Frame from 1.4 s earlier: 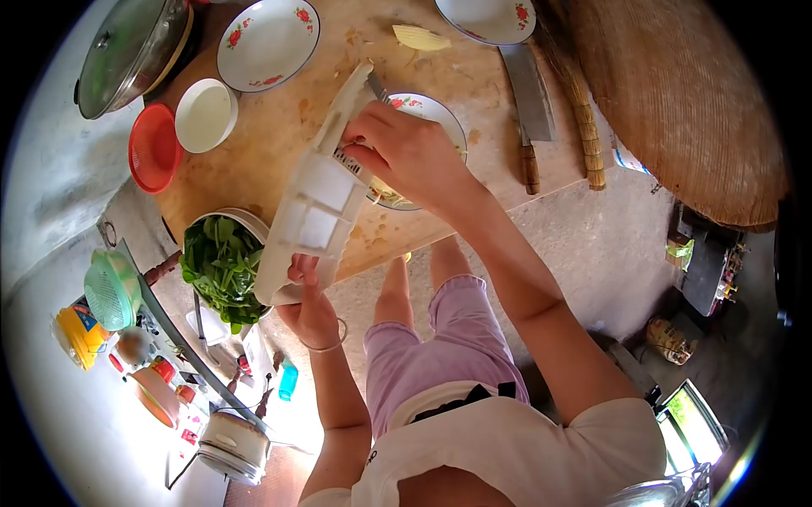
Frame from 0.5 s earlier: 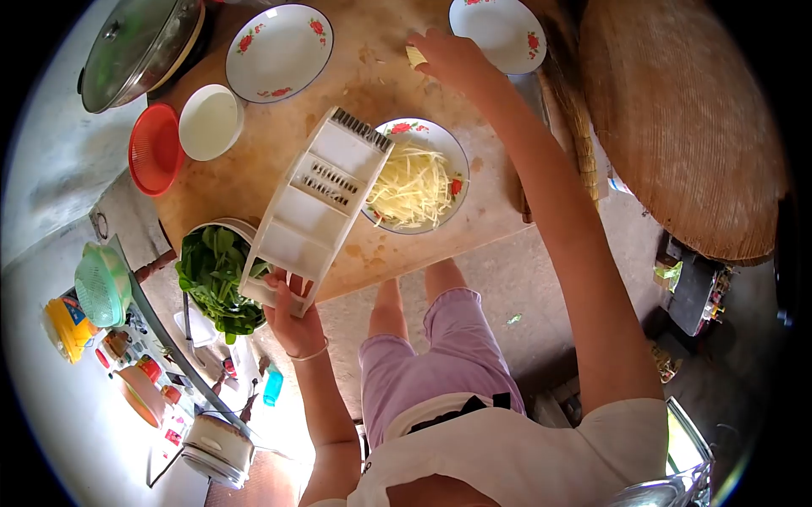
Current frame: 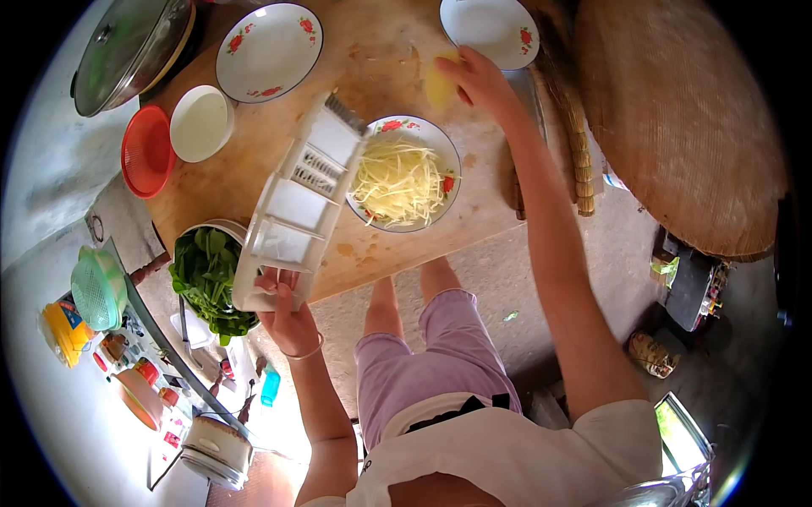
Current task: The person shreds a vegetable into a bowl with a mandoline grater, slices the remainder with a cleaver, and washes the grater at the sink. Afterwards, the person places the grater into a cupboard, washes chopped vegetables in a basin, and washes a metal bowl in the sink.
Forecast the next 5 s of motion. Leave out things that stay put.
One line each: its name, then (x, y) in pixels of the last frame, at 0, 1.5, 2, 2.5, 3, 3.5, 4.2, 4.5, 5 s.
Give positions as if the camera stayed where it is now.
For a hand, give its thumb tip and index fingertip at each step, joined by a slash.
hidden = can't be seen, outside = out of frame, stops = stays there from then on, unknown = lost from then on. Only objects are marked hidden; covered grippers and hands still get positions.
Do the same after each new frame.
white plastic mandoline grater: (302, 203) (436, 166) (436, 166) (444, 177) (431, 159) (431, 155) (445, 160) (404, 186) (403, 184)
peeled potato piece: (440, 80) (514, 164) (528, 217) (500, 203) (486, 200) hidden hidden hidden (483, 231)
floral enamel bowl of potato shreds: (403, 174) (403, 174) (403, 174) (403, 174) (403, 174) (391, 178) (362, 186) stops
left hand: (281, 288)/(271, 282) (422, 202)/(437, 171) (436, 156)/(438, 150) (433, 161)/(436, 159) (372, 195)/(367, 179) (361, 211)/(351, 195) (367, 202)/(364, 173) (397, 256)/(391, 226) (425, 268)/(425, 246)
right hand: (437, 72)/(451, 74) (519, 143)/(504, 138) (500, 185)/(494, 199) (478, 215)/(482, 204) (477, 213)/(480, 209) (483, 202)/(486, 200) (481, 217)/(482, 213) (452, 235)/(453, 230) (481, 218)/(477, 193)

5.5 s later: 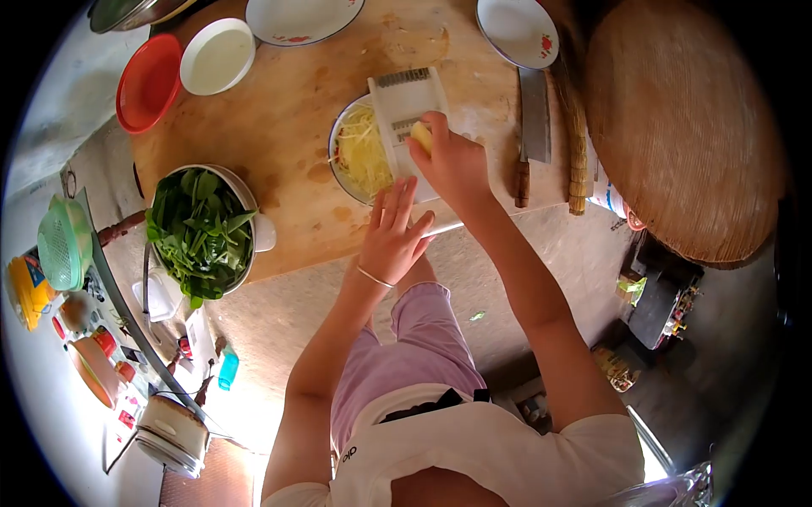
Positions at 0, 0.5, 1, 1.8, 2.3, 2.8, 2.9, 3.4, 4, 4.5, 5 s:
peeled potato piece: (422, 136) (419, 147) (419, 164) (406, 111) (412, 140) (411, 148) (409, 139) (401, 92) (390, 37) (379, 44) (385, 60)
right hand: (415, 143)/(429, 123) (421, 156)/(426, 139) (416, 167)/(418, 149) (408, 127)/(410, 109) (414, 158)/(410, 136) (412, 167)/(408, 142) (401, 137)/(399, 114) (397, 115)/(394, 91) (397, 64)/(399, 49) (385, 62)/(385, 47) (391, 80)/(389, 64)

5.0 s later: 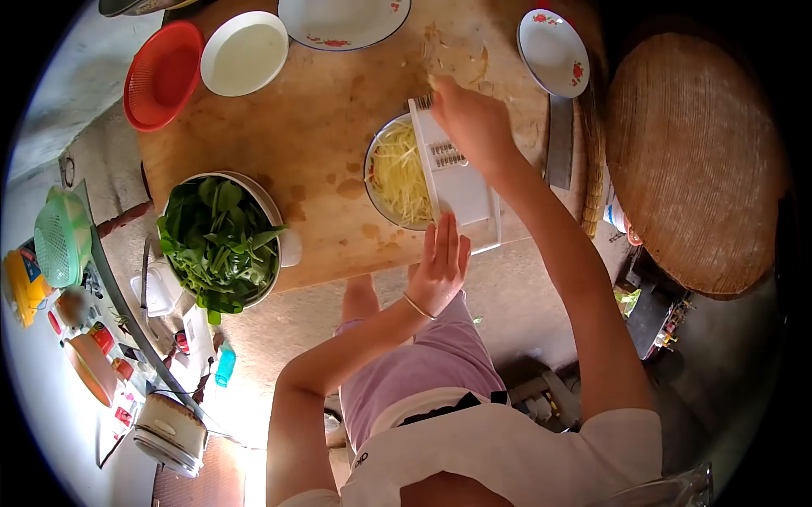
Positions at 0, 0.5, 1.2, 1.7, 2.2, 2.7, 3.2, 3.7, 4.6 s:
white plastic mandoline grater: (455, 175) (456, 174) (451, 159) (447, 171) (447, 174) (453, 161) (445, 176) (459, 177) (455, 162)
peeled potato piece: (434, 81) (439, 64) (452, 161) (450, 103) hidden hidden hidden hidden (447, 170)
right hand: (438, 103)/(439, 86) (440, 85)/(445, 73) (454, 180)/(452, 162) (454, 124)/(454, 116) (443, 150)/(437, 132) (459, 178)/(457, 166) (444, 144)/(444, 137) (431, 87)/(431, 77) (449, 180)/(457, 181)

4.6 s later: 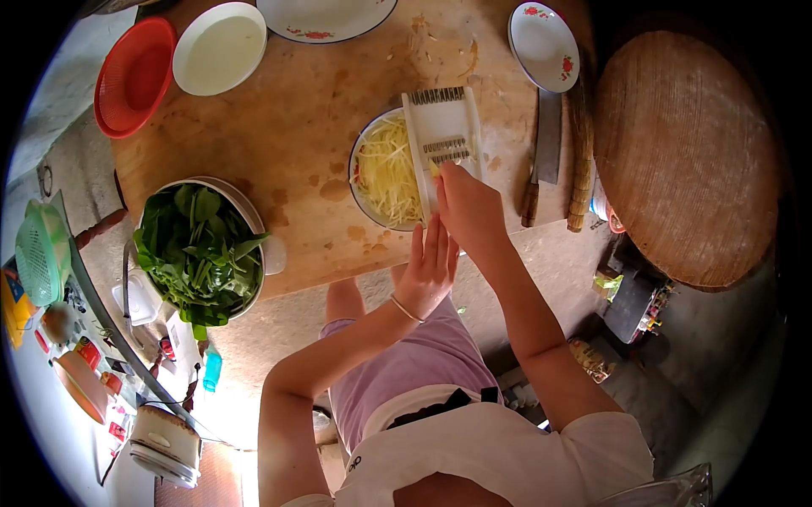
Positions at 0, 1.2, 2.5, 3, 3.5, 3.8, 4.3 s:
peeled potato piece: (436, 169) (434, 164) (425, 118) (438, 162) (437, 175) (434, 160) hidden
right hand: (439, 180)/(447, 181) (444, 192)/(450, 188) (433, 142)/(436, 140) (445, 183)/(454, 184) (438, 187)/(449, 187) (438, 180)/(444, 176) (438, 172)/(441, 169)

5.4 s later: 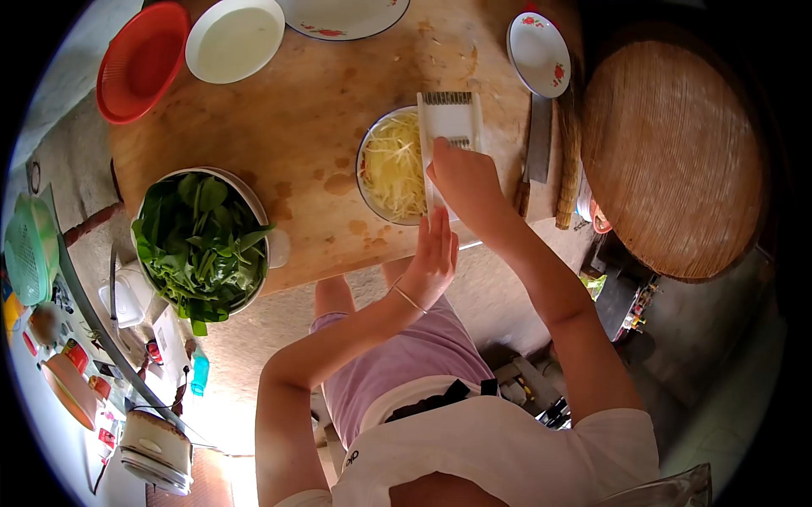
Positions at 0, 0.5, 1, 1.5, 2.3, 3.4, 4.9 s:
white plastic mandoline grater: (444, 158) (445, 158) (456, 170) (453, 164) (393, 174) (342, 188) (334, 177)
peeled potato piece: hidden hidden (438, 74) (509, 148) (499, 98) stops
left hand: (449, 248)/(442, 238) (448, 249)/(443, 235) (452, 244)/(444, 235) (450, 242)/(448, 234) (376, 288)/(363, 274) (304, 316)/(300, 301) (297, 310)/(291, 287)
right hand: (437, 164)/(444, 161) (443, 167)/(444, 161) (447, 97)/(454, 93) (528, 136)/(511, 124) (512, 115)/(516, 98) (475, 198)/(476, 188) (459, 178)/(463, 177)

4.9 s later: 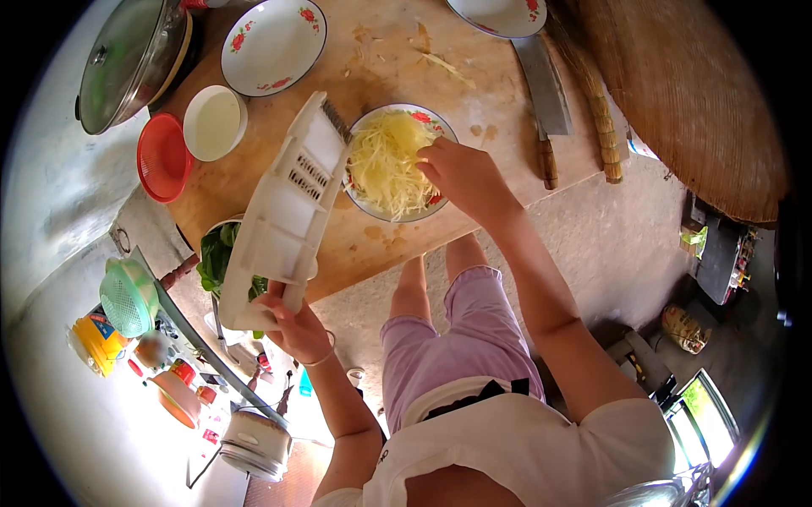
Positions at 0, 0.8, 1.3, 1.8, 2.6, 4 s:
white plastic mandoline grater: (289, 209) (276, 225) (353, 198) (408, 62) outside outside
peeled potato piece: (445, 68) (445, 68) (443, 60) (505, 169) (520, 172) (454, 157)
floral enamel bowl of potato shreds: (400, 162) (333, 146) (322, 146) stops
cleaver with wooden handle: (544, 98) (544, 98) (544, 98) (544, 98) (544, 98) (587, 187)
left hand: (274, 312)/(275, 296) (268, 327)/(264, 317) (333, 298)/(335, 267) (446, 141)/(420, 122) (515, 22)/(503, 3) (447, 160)/(427, 140)
right hand: (427, 166)/(433, 162) (393, 152)/(391, 137) (456, 73)/(459, 61) (504, 178)/(497, 169) (521, 192)/(514, 181) (575, 279)/(594, 237)

